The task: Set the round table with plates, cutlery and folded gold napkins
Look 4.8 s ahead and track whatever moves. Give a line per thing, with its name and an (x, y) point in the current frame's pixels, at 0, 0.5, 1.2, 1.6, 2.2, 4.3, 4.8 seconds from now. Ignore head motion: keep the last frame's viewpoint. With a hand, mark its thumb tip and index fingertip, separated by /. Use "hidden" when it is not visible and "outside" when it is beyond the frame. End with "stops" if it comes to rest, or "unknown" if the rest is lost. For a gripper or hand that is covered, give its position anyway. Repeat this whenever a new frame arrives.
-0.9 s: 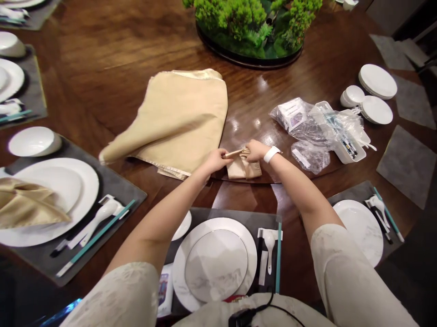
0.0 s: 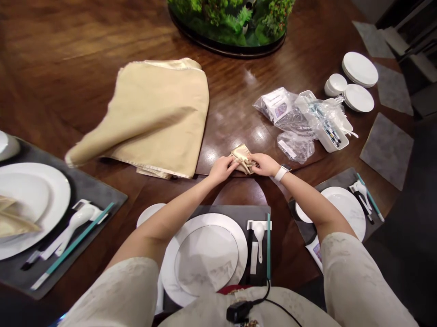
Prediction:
gold satin napkin: (242, 158) (242, 158) (251, 204) (349, 240) (350, 218) stops
left hand: (238, 163)/(233, 168) (233, 154)/(230, 156) (234, 181)/(239, 177) (311, 212)/(309, 213) (337, 212)/(336, 212) (183, 168)/(186, 164) unknown
right hand: (251, 166)/(247, 163) (249, 172)/(246, 168) (261, 209)/(255, 200) (357, 245)/(351, 240) (360, 214)/(355, 211) (373, 240)/(360, 233) (356, 270)/(335, 260)

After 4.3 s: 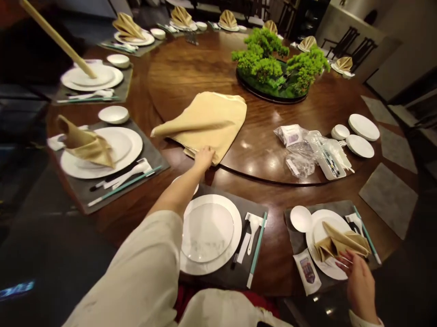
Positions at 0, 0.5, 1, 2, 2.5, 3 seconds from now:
gold satin napkin: (208, 123) hidden hidden (285, 197) (276, 199) outside
right hand: (354, 254)/(346, 251) (329, 258)/(315, 257) unknown

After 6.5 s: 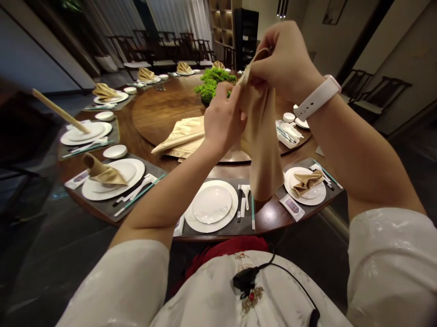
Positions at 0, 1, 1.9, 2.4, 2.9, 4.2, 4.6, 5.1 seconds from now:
gold satin napkin: (261, 123) (252, 121) (243, 133) (220, 144) (214, 79) (226, 135) (227, 142) (228, 142)
left hand: (244, 116)/(244, 94) (216, 129)/(222, 111) (192, 118)/(190, 104) (182, 84)/(188, 86) (191, 64)/(194, 62) (209, 154)/(212, 150) (211, 162)/(213, 163) (214, 156)/(210, 154)

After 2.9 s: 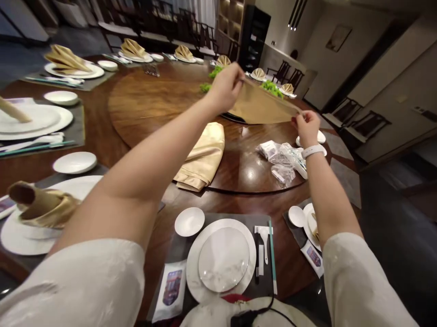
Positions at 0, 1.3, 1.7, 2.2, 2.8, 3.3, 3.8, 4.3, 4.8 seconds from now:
gold satin napkin: (261, 105) (240, 156) (242, 166) (240, 163) (242, 160) (241, 171) stops
left hand: (237, 81)/(240, 79) (219, 180)/(222, 173) (221, 190)/(223, 191) (223, 180)/(217, 175) (224, 180)/(227, 172) (221, 191)/(222, 191) (223, 183)/(220, 181) (225, 187)/(218, 176) (221, 183)/(224, 178)

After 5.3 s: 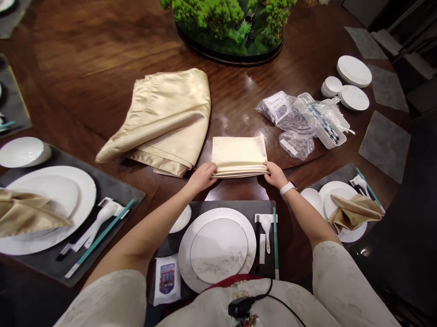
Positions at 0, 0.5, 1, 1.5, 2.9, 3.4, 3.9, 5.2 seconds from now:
gold satin napkin: (239, 157) (238, 151) (239, 150) (236, 149) (223, 161) (224, 159) (225, 158) (222, 141)
left hand: (215, 177)/(216, 174) (216, 156)/(208, 149) (219, 160)/(221, 164) (220, 164)/(223, 158) unknown
right hand: (266, 173)/(262, 169) (265, 156)/(266, 152) (260, 159)/(258, 160) (257, 149)/(255, 150) (236, 163)/(236, 162) (234, 151)/(236, 153) (236, 152)/(238, 156) (235, 139)/(232, 135)

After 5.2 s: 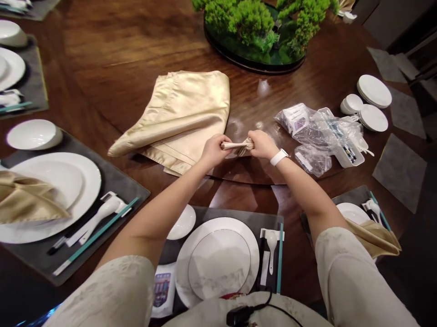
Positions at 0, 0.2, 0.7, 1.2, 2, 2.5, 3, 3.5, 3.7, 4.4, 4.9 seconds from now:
gold satin napkin: (237, 148) (251, 161) (252, 171) (259, 167) (256, 164) (256, 163) (243, 226) (223, 270) (223, 271) (219, 268) (216, 266)
left hand: (233, 148)/(232, 146) (243, 172)/(246, 171) (244, 186)/(250, 184) (252, 169)/(248, 171) (249, 162)/(242, 159) (250, 161)/(245, 152) (225, 211)/(231, 206) (205, 258)/(212, 252) (207, 264)/(211, 253) (188, 260)/(195, 256) (177, 262)/(182, 256)
right hand: (250, 148)/(247, 143) (261, 165)/(256, 161) (256, 184)/(258, 176) (264, 164)/(265, 166) (260, 181)/(257, 177) (259, 175)/(255, 174) (261, 231)/(255, 221) (237, 281)/(239, 270) (234, 282)/(239, 273) (244, 269)/(248, 273) (240, 272)/(246, 277)

